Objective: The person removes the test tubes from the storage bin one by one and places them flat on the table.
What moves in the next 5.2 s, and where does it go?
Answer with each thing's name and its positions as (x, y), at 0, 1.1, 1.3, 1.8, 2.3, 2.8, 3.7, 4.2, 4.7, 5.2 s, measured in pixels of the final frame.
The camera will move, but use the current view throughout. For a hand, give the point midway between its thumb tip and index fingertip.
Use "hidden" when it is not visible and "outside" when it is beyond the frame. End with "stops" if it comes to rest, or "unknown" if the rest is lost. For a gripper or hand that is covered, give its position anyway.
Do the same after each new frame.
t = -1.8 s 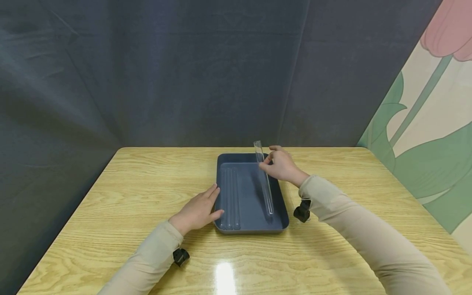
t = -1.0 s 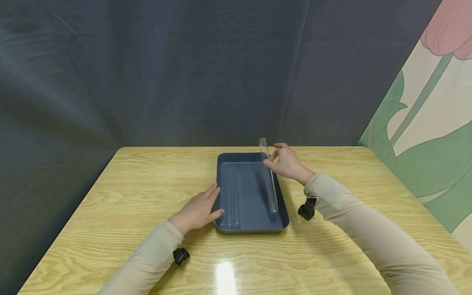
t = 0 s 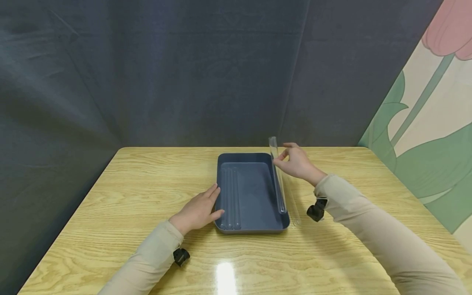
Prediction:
clear glass test tube: (278, 176) (285, 176) (287, 177) (290, 179) (294, 182) (297, 184) (299, 187) (300, 188) (300, 190) (298, 193)
right hand: (284, 163) (291, 163) (293, 164) (296, 166) (300, 169) (302, 171) (304, 175) (304, 176) (303, 178) (301, 180)

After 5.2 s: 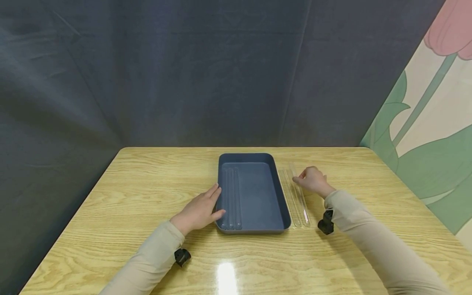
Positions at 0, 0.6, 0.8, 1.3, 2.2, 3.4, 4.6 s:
right hand: (302, 180) (301, 184) (301, 185) (301, 186) (300, 186) (296, 175) (277, 170)

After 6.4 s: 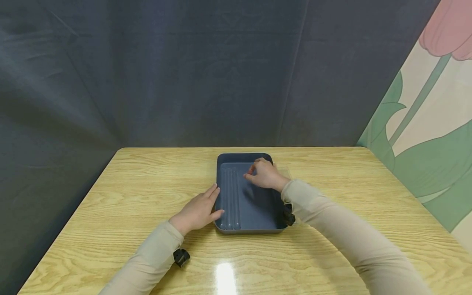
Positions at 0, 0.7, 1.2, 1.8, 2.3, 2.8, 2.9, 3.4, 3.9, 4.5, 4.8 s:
clear glass test tube: (236, 198) (236, 198) (236, 198) (236, 198) (237, 198) (237, 198) (237, 198) (238, 197) (240, 194) (242, 190) (242, 188)
right hand: (252, 177) (248, 180) (245, 184) (242, 189) (242, 190) (242, 190) (242, 190) (243, 189) (243, 187) (247, 182) (248, 180)

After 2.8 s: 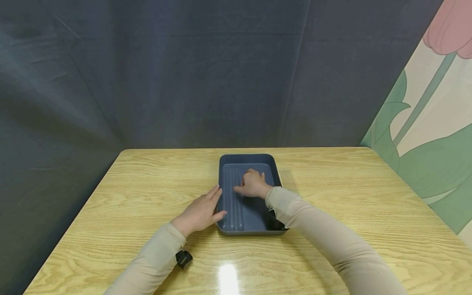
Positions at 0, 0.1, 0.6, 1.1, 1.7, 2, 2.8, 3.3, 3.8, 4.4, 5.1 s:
clear glass test tube: (239, 199) (239, 199) (240, 198) (242, 195) (244, 191) (244, 189) (248, 186) (248, 185) (250, 183) (256, 182) (262, 180)
right hand: (244, 191) (244, 191) (245, 190) (245, 188) (248, 183) (250, 181) (254, 177) (254, 177) (257, 175) (263, 174) (269, 173)

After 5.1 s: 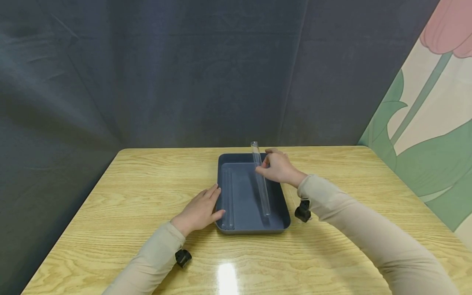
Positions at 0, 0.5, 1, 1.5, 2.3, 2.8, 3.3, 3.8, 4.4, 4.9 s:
clear glass test tube: (261, 179) (267, 178) (272, 177) (278, 178) (287, 177) (292, 178) (294, 179) (299, 180) (302, 181) (303, 182)
right hand: (268, 172) (273, 170) (280, 169) (285, 168) (294, 168) (298, 169) (301, 169) (304, 171) (307, 173) (309, 174)

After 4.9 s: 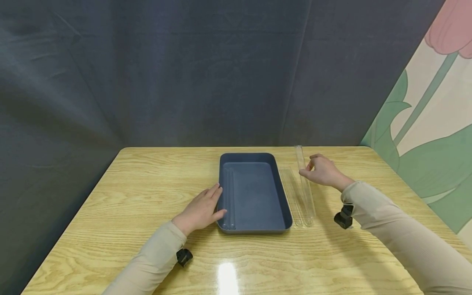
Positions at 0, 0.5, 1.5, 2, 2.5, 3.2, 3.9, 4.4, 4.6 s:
clear glass test tube: (305, 183) (309, 184) (310, 186) (309, 188) (307, 190) (306, 194) stops
right hand: (311, 175) (313, 175) (314, 179) (313, 181) (311, 183) (309, 185) stops

